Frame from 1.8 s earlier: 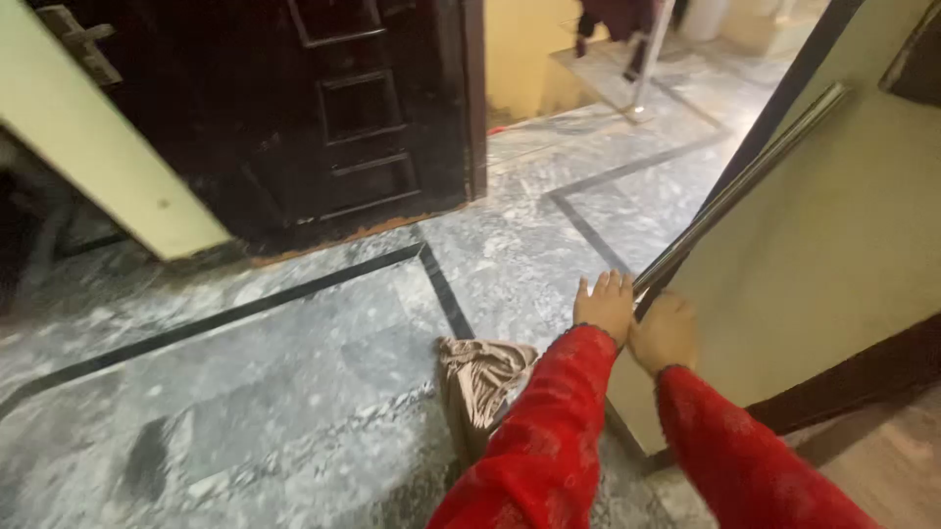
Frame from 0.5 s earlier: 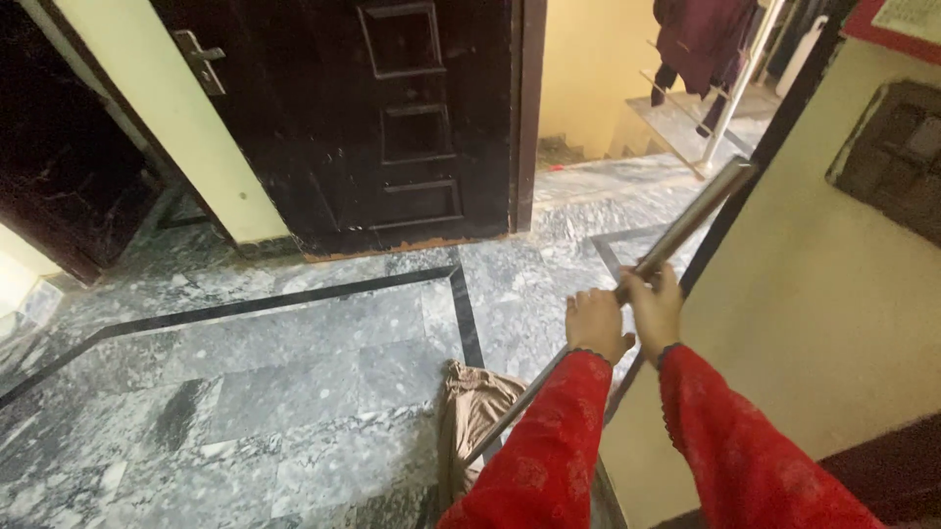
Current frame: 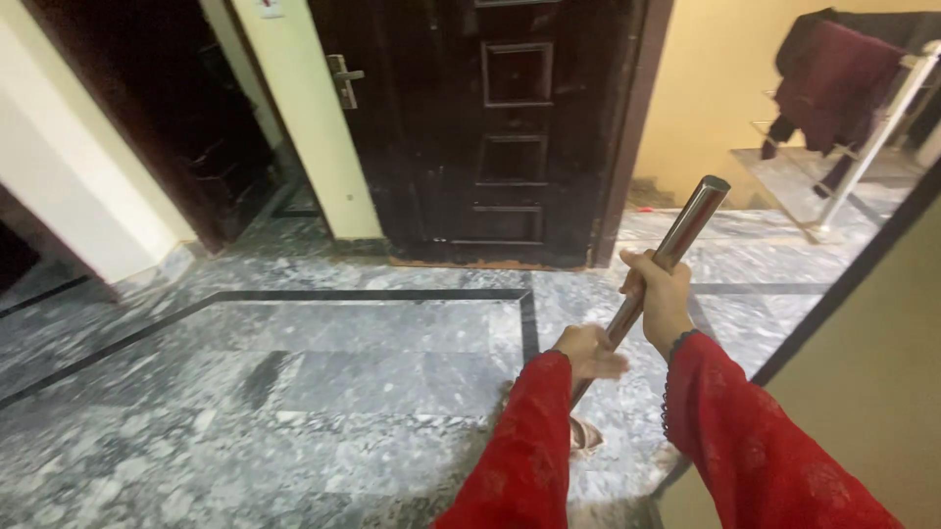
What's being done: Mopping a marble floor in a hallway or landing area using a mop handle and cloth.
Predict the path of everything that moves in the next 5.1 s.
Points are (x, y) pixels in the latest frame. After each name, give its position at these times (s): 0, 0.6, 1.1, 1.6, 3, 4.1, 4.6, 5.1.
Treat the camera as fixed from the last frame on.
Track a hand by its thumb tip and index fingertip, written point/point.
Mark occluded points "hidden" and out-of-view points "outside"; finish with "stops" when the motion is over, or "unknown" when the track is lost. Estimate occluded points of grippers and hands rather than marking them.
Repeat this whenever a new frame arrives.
steel-handled mop with brown cloth: (612, 335) (594, 258) (619, 262) (546, 306) (477, 369) (416, 306) (435, 266) (452, 220)
left hand: (606, 337)/(612, 342) (602, 324)/(623, 327) (602, 297)/(618, 300) (596, 327)/(600, 327) (486, 420)/(486, 422) (412, 347)/(415, 349) (425, 309)/(426, 311) (439, 256)/(439, 259)
right hand: (629, 255)/(639, 280) (623, 174)/(625, 202) (649, 196)/(657, 218) (616, 306)/(614, 293) (444, 413)/(455, 405) (372, 339)/(384, 335) (379, 286)/(391, 283) (407, 238)/(418, 234)

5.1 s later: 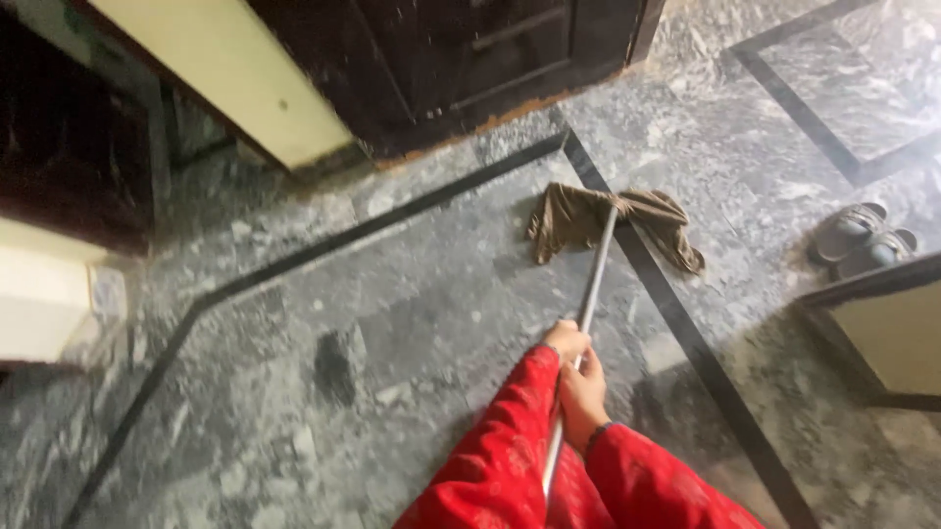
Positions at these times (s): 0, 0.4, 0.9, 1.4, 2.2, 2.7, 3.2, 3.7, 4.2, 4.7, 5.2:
steel-handled mop with brown cloth: (595, 285) (603, 209) (661, 168) (696, 103) (767, 61) (791, 62) (813, 55) (853, 62) (852, 64) (865, 47) (881, 36)
left hand: (586, 338)/(582, 339) (596, 263)/(589, 264) (642, 218)/(638, 220) (665, 154)/(664, 157) (737, 118)/(728, 119) (751, 108)/(740, 112) (776, 97)/(766, 101) (815, 107)/(807, 112) (821, 110)/(811, 111) (834, 89)/(823, 94) (846, 70)/(835, 72)
right hand: (564, 360)/(570, 341) (578, 272)/(579, 265) (625, 230)/(645, 227) (653, 137)/(660, 136) (724, 91)/(737, 98) (744, 74)/(754, 89) (764, 78)/(769, 82) (808, 83)/(815, 97) (811, 96)/(822, 104) (821, 79)/(827, 90) (825, 71)/(833, 82)

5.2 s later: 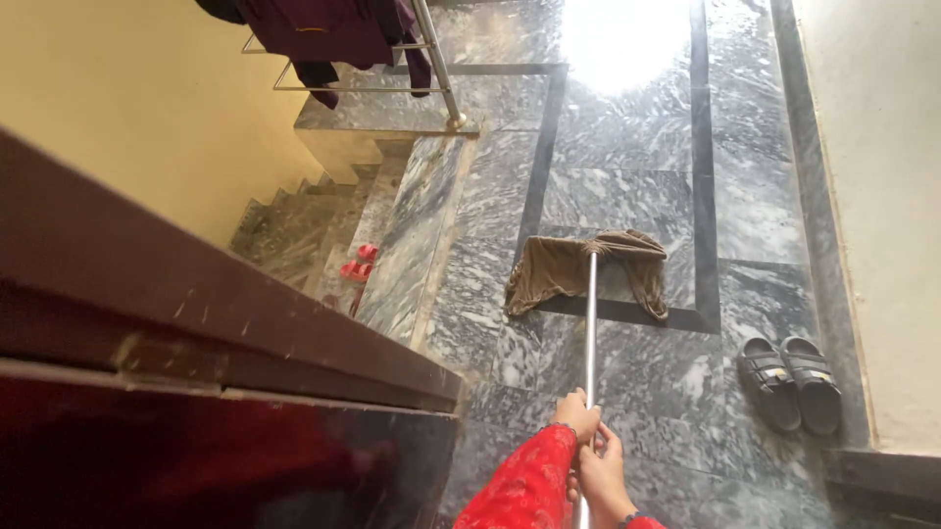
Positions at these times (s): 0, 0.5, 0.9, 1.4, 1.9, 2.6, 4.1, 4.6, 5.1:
steel-handled mop with brown cloth: (591, 338) (615, 301) (632, 265) (633, 213) (613, 185) (603, 143) (620, 26) outside outside
left hand: (595, 406)/(582, 395) (628, 368)/(610, 354) (650, 325)/(636, 319) (657, 267)/(634, 258) (631, 230)/(609, 224) (621, 179)/(601, 177) (635, 69)/(616, 77) (625, 47)/(608, 54) (625, 20)/(610, 31)
right hand: (578, 436)/(595, 425) (617, 397)/(629, 386) (640, 347)/(649, 343) (647, 288)/(654, 285) (619, 265)/(633, 257) (609, 222)/(623, 213) (636, 44)/(642, 47) (621, 11)/(628, 18) outside

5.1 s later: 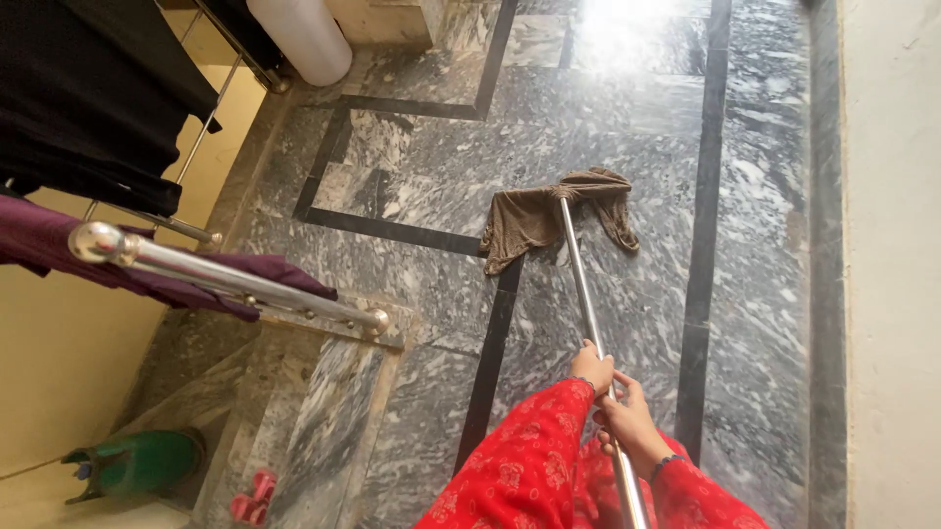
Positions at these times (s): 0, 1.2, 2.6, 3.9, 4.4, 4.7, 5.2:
steel-handled mop with brown cloth: (584, 294) (594, 123) outside outside outside outside outside
left hand: (607, 356)/(584, 341) (621, 193)/(597, 186) (587, 51)/(567, 53) outside outside outside outside
right hand: (597, 395)/(609, 376) (619, 191)/(629, 180) (576, 23)/(586, 28) outside outside outside outside

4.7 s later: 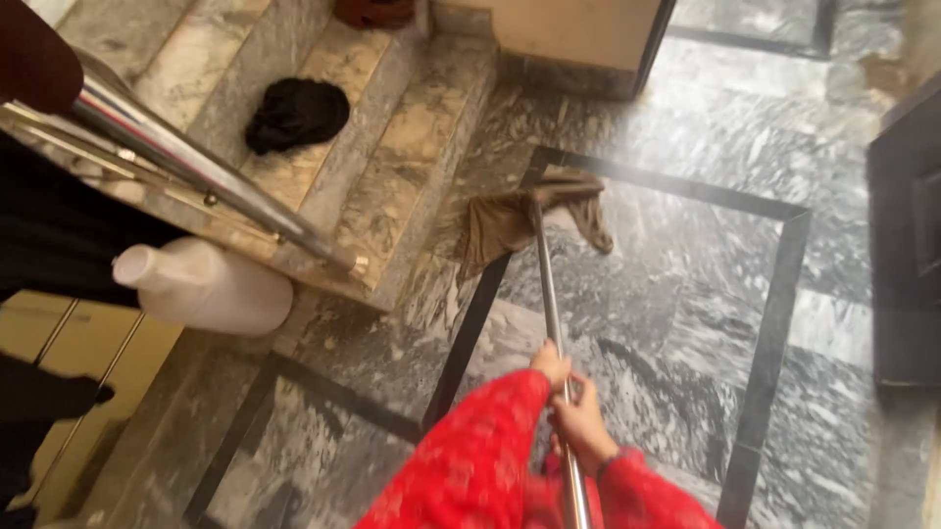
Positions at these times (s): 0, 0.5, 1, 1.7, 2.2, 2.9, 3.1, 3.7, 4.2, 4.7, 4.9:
steel-handled mop with brown cloth: (548, 297) (551, 239) (553, 202) (554, 175) (569, 174) (577, 183) (589, 177) (597, 216) (598, 266) (590, 262) (591, 242)
left hand: (568, 355)/(548, 336) (571, 299)/(549, 288) (572, 265)/(548, 251) (576, 238)/(555, 228) (591, 237)/(568, 225) (617, 233)/(594, 228) (625, 229)/(601, 227) (612, 255)/(611, 261) (621, 300)/(609, 301) (616, 292)/(609, 292) (610, 277)/(605, 277)
right hand: (547, 396)/(567, 377) (550, 321)/(567, 306) (552, 274)/(567, 265) (553, 246)/(573, 238) (571, 251)/(593, 242) (607, 251)/(617, 239) (621, 241)/(629, 228) (637, 279)/(632, 268) (642, 343)/(641, 323) (633, 333)/(619, 311) (618, 308)/(609, 284)

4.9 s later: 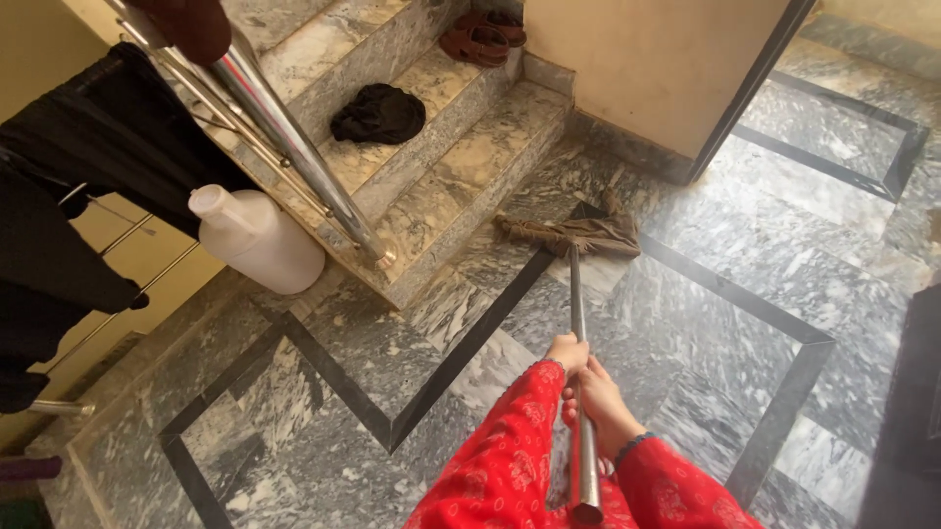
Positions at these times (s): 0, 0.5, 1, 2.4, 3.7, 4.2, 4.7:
steel-handled mop with brown cloth: (576, 309) (602, 270) (608, 266) (540, 375) (551, 348) (536, 370) (507, 373)
left hand: (586, 344)/(582, 343) (618, 321)/(607, 316) (618, 313)/(603, 305) (534, 424)/(534, 407) (561, 494)/(546, 502) (541, 477)/(531, 490) (515, 459)/(520, 455)
right hand: (582, 372)/(581, 350) (626, 340)/(619, 325) (630, 332)/(631, 317) (546, 370)/(547, 388) (540, 400)/(544, 398) (529, 392)/(530, 397) (516, 375)/(505, 391)

